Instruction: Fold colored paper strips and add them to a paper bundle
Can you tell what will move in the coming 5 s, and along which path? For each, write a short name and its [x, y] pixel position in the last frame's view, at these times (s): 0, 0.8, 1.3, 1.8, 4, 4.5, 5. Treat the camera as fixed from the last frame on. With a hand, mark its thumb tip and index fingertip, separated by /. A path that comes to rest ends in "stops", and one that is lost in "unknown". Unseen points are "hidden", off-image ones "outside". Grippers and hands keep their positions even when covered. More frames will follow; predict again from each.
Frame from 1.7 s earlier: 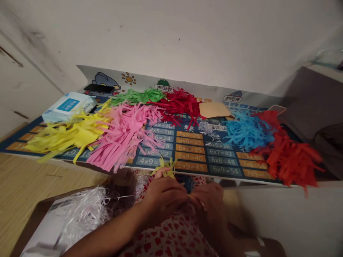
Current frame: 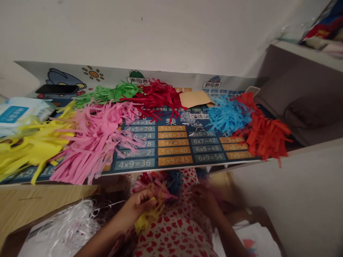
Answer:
yellow paper tassel: [150, 213] [158, 208] [163, 197] [161, 199] hidden hidden hidden
white string: [188, 193] [250, 185] [252, 190] [179, 177] hidden hidden hidden
left hand: [158, 199]/[156, 205] [184, 187]/[178, 190] [178, 188]/[176, 188] [164, 180]/[163, 177] [122, 97]/[120, 97] [115, 95]/[110, 95] unknown
right hand: [191, 192]/[190, 195] [329, 199]/[335, 195] outside [177, 185]/[172, 189] unknown

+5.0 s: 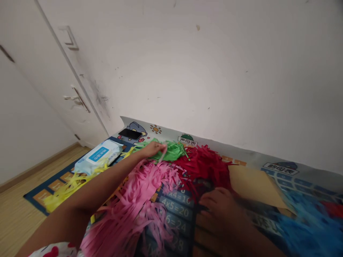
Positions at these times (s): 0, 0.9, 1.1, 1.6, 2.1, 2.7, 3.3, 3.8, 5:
green fringed paper sheet: hidden [171, 148] [170, 147] [163, 144] [156, 95] [184, 199] [216, 251] outside [211, 242]
right hand: [203, 213]/[198, 209] [167, 183]/[166, 172] [160, 166]/[164, 153] [158, 164]/[165, 159] [161, 164]/[164, 160] [207, 196]/[190, 182] outside outside [229, 246]/[229, 253]

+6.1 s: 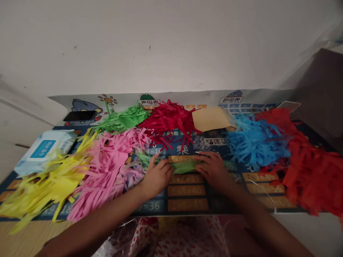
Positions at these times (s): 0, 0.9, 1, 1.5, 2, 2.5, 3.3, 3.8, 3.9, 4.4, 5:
green fringed paper sheet: [184, 166] [181, 180] [181, 180] [181, 182] [181, 186] [181, 187] [186, 185] [185, 184] [185, 184] [183, 183] [186, 180]
left hand: [173, 172]/[173, 171] [169, 186]/[174, 181] [172, 187]/[174, 181] [172, 176]/[173, 175] [174, 180]/[177, 178] [173, 180]/[170, 183] [178, 178]/[180, 169] [179, 177]/[179, 178] [179, 177]/[179, 178] [176, 177]/[177, 172] [178, 190]/[180, 184]
right hand: [198, 167]/[196, 170] [190, 186]/[185, 183] [190, 187]/[184, 183] [188, 181]/[187, 171] [188, 182]/[188, 182] [190, 178]/[189, 181] [191, 177]/[189, 178] [193, 176]/[191, 178] [193, 176]/[191, 178] [189, 174]/[190, 177] [197, 184]/[193, 186]

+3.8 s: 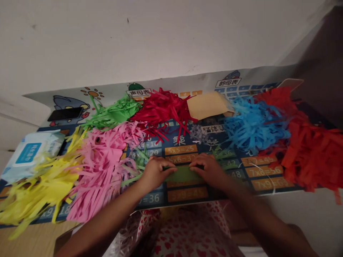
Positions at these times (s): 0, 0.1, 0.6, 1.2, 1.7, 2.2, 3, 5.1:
green fringed paper sheet: [183, 175] [183, 175] [181, 174] [184, 170] [179, 169] [179, 169] [184, 166] [186, 168]
left hand: [176, 168]/[176, 170] [176, 168]/[176, 170] [173, 169]/[175, 163] [177, 181]/[178, 175] [167, 173]/[169, 175] [170, 164]/[165, 168] [171, 172]/[174, 168] [180, 171]/[180, 172]
right hand: [190, 166]/[189, 169] [191, 167]/[189, 169] [186, 165]/[188, 167] [195, 174]/[192, 176] [190, 174]/[190, 174] [190, 168]/[193, 171] [199, 170]/[195, 170] [193, 168]/[192, 170]

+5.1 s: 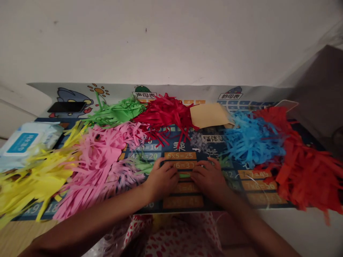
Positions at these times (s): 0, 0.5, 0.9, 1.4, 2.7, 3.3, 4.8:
green fringed paper sheet: [184, 175] [181, 174] [180, 176] [181, 175] [177, 220] [179, 201] [172, 181]
left hand: [178, 177]/[178, 178] [177, 175]/[177, 177] [170, 179]/[173, 180] [172, 175]/[174, 175] [177, 204]/[186, 200] [170, 185]/[175, 185] [180, 199]/[183, 197]
right hand: [191, 175]/[190, 177] [187, 176]/[185, 174] [192, 175]/[191, 176] [189, 174]/[189, 174] [184, 202]/[181, 199] [182, 210]/[176, 203] [188, 190]/[194, 188]

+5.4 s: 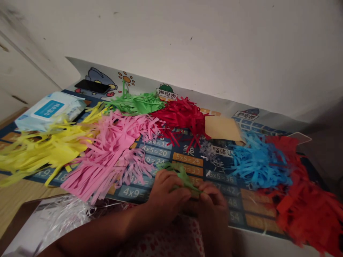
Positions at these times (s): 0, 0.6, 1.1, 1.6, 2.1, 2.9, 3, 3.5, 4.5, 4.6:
white string: [260, 210] [260, 210] [260, 210] [260, 210] [260, 210] [260, 210] [260, 210] [260, 210] [260, 210] [251, 193]
green fringed paper sheet: [185, 179] [179, 189] [171, 197] [164, 201] [165, 210] [176, 207] [174, 209] [186, 214] [212, 224] [212, 230]
left hand: [188, 195]/[190, 196] [184, 185]/[185, 193] [177, 172]/[176, 181] [184, 176]/[187, 180] [191, 184]/[192, 186] [184, 186]/[191, 187] [186, 187]/[193, 185] [192, 199]/[196, 201] [228, 230]/[222, 226] [239, 230]/[231, 224]
right hand: [199, 193]/[202, 198] [202, 175]/[201, 176] [198, 161]/[195, 162] [198, 173]/[196, 175] [194, 188]/[193, 185] [192, 191]/[192, 186] [193, 190]/[192, 190] [199, 197]/[196, 198] [254, 203]/[248, 197] [252, 195]/[247, 192]

